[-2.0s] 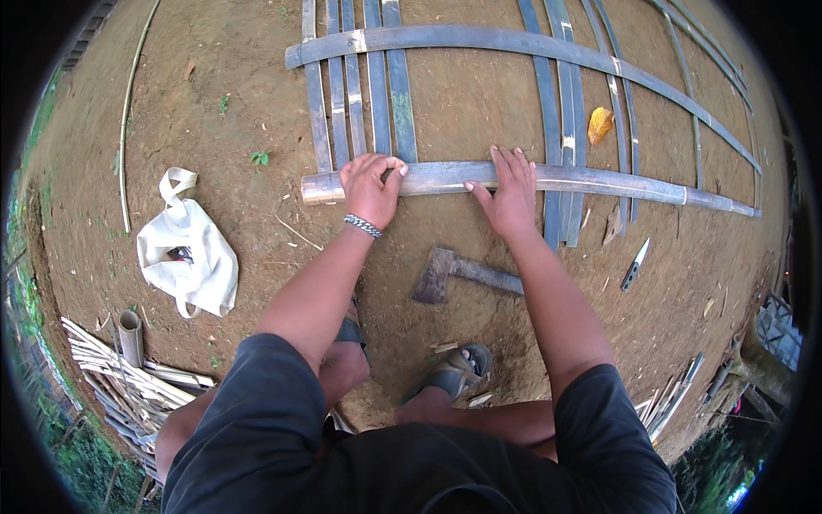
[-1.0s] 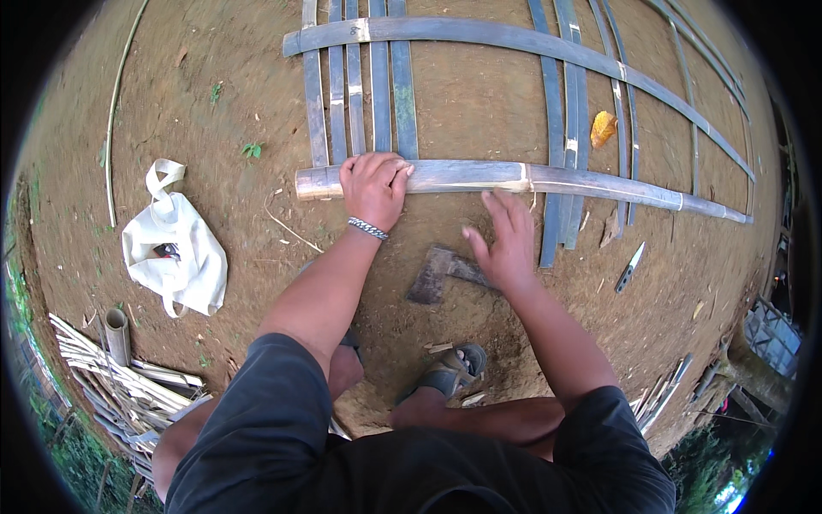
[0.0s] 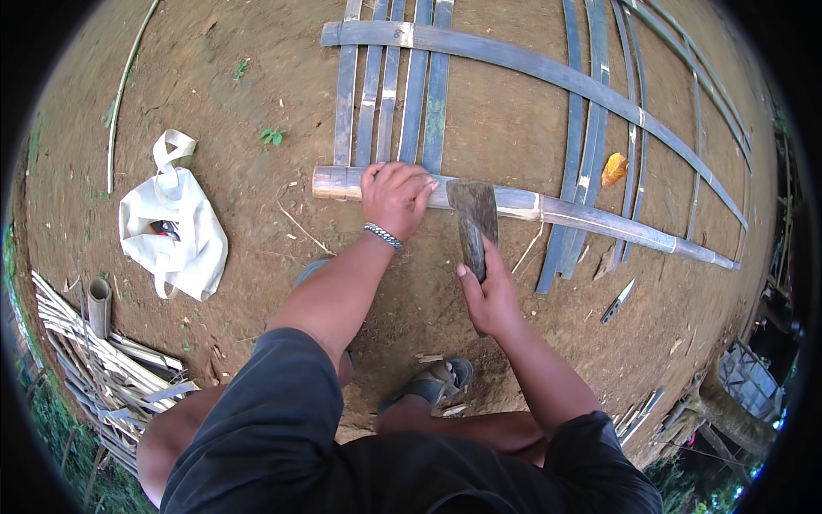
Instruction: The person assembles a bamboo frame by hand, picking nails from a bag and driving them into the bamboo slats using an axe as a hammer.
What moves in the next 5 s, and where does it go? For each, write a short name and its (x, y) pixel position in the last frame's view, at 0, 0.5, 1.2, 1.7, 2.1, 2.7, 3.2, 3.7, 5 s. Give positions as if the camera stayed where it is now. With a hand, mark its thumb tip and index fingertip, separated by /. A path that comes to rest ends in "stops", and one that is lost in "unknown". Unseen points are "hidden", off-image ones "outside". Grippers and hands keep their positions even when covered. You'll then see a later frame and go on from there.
small axe with dark handle: (473, 231) (461, 213) (465, 209) (472, 213) (484, 219) (464, 222) (467, 216) (489, 202) (459, 221)
left hand: (429, 184)/(427, 183) (429, 184)/(428, 183) (431, 186)/(428, 186) (429, 187)/(427, 184) (416, 199)/(423, 140) (409, 214)/(443, 152) unknown
right hand: (461, 269)/(478, 234) (452, 248)/(471, 208) (455, 246)/(475, 210) (453, 250)/(473, 211) (468, 254)/(487, 225) (455, 260)/(472, 228) (452, 254)/(468, 224) (460, 245)/(480, 212) (452, 258)/(467, 229)

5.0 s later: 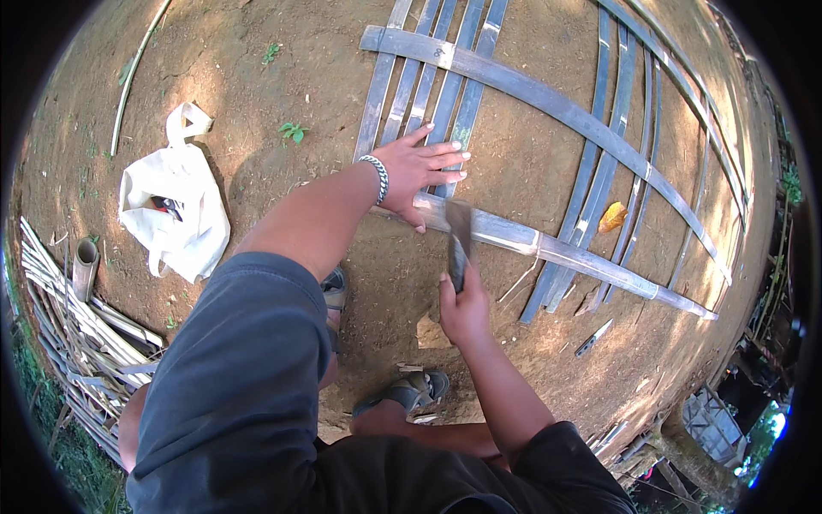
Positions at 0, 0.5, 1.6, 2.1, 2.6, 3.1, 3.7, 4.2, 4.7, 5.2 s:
small axe with dark handle: (459, 244) (447, 230) (472, 295) (469, 292) (467, 291) (466, 286) (469, 291) stops
white cloth tool bag: (173, 208) (173, 208) (173, 208) (173, 208) (173, 208) (173, 208) (173, 208) (173, 208) (173, 208) (192, 189)
left hand: (418, 231)/(460, 175) (417, 230)/(459, 175) (417, 227)/(447, 190) (422, 224)/(442, 179) (421, 222)/(441, 177) (364, 175)/(369, 162) (321, 226)/(318, 219) (337, 193)/(331, 181) (220, 210)/(177, 202) (210, 193)/(189, 182)
right hand: (448, 279)/(466, 253) (444, 273)/(466, 237) (469, 327)/(490, 297) (461, 313)/(487, 284) (461, 310)/(487, 283) (461, 314)/(480, 293) (474, 319)/(501, 301) stops

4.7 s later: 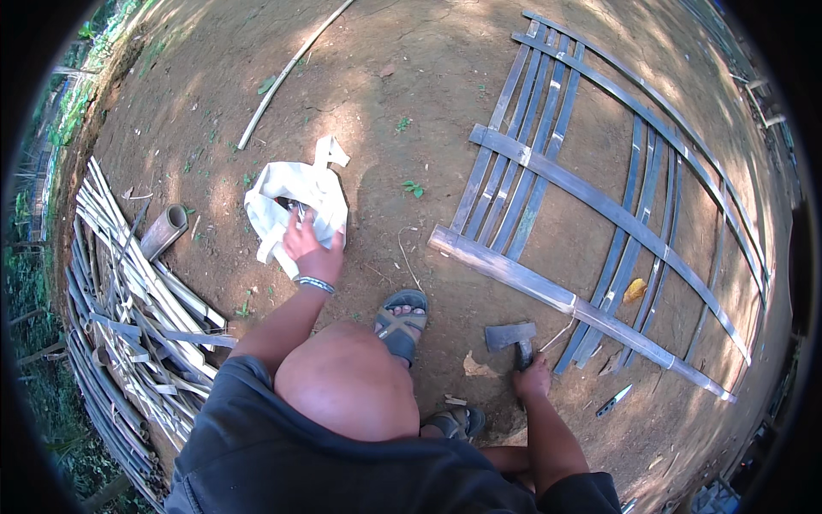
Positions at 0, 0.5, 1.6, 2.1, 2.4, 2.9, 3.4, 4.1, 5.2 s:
small axe with dark handle: (520, 343) (519, 342) outside (486, 263) (485, 83) (442, 8) (453, 35) (443, 38) (443, 38)
white cloth tool bag: (297, 209) (310, 208) (121, 121) outside outside outside (625, 12) (618, 27) (618, 27)
left hand: (340, 230)/(307, 209) (322, 217)/(304, 202) (102, 137)/(102, 133) outside outside outside outside/(632, 5) (533, 24)/(535, 32) (542, 29)/(542, 36)
right hand: (515, 374)/(536, 357) (514, 371)/(535, 356) outside (440, 282)/(476, 327) (433, 68)/(446, 116) outside/(393, 15) (423, 24)/(417, 38) (499, 23)/(509, 36) (520, 22)/(528, 43)

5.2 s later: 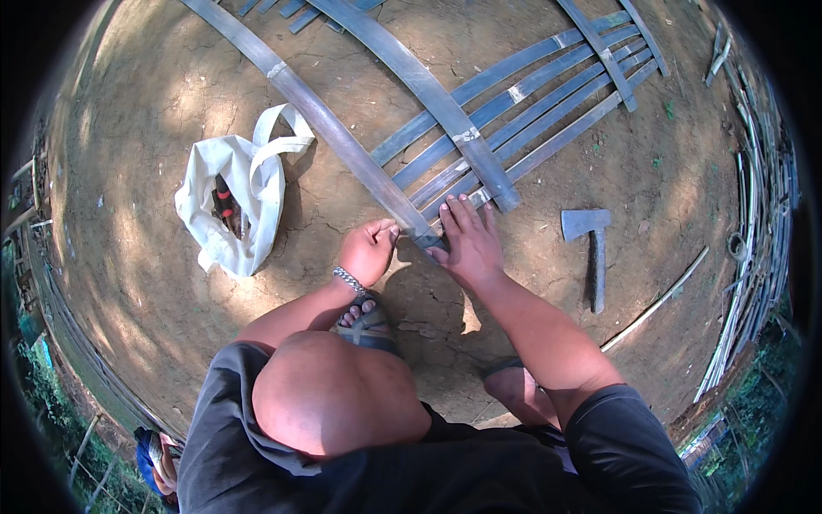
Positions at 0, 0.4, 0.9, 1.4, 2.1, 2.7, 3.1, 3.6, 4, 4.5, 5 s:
left hand: (392, 229)/(389, 222) (421, 154)/(414, 116) (429, 174)/(429, 145) (426, 171)/(425, 143) (438, 182)/(431, 138) (434, 178)/(428, 165) (421, 164)/(424, 149) (420, 164)/(424, 149) (429, 172)/(424, 145) (435, 181)/(424, 144) (433, 178)/(424, 147)
right hand: (432, 249)/(445, 204) (430, 252)/(442, 207) (429, 260)/(437, 217) (425, 270)/(431, 219) (424, 261)/(433, 211) unknown

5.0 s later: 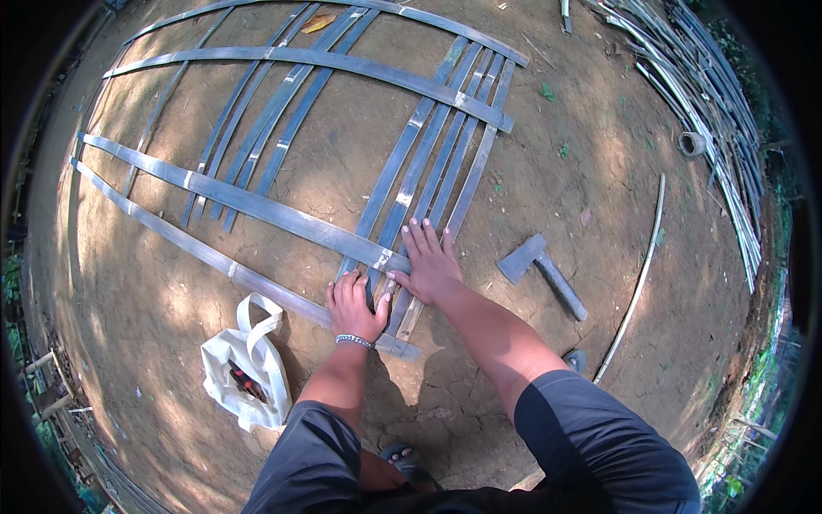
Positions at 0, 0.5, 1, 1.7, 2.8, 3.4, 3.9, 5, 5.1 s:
left hand: (384, 296)/(364, 277) (381, 295)/(363, 278) (381, 295)/(363, 277) (378, 294)/(363, 279) (372, 289)/(362, 276) (370, 288)/(363, 275) (368, 340)/(356, 337) (387, 331)/(383, 332) (386, 330)/(382, 332)

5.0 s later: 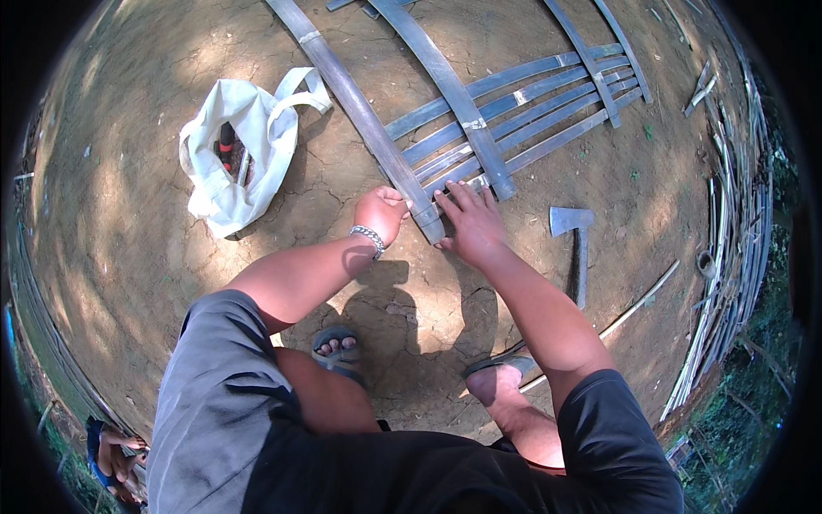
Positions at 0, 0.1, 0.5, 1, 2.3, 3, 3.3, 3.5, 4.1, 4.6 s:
white cloth tool bag: (238, 153) (238, 153) (238, 153) (238, 153) (235, 202) (237, 199) (238, 200) (240, 193) (239, 195) (230, 198)
left hand: (409, 203)/(403, 202) (407, 202)/(400, 202) (397, 193)/(386, 193) (235, 159)/(233, 153) (259, 233)/(254, 220) (256, 203)/(252, 203) (254, 201)/(254, 205) (254, 193)/(254, 199) (250, 200)/(249, 199) (233, 208)/(226, 207)
right hand: (439, 242)/(441, 192) (430, 237)/(440, 187) (429, 220)/(446, 186) (433, 220)/(448, 184) (442, 220)/(455, 184) (444, 219)/(455, 184) (444, 220)/(455, 186) (442, 223)/(456, 187) (430, 220)/(448, 187) (429, 224)/(444, 186)

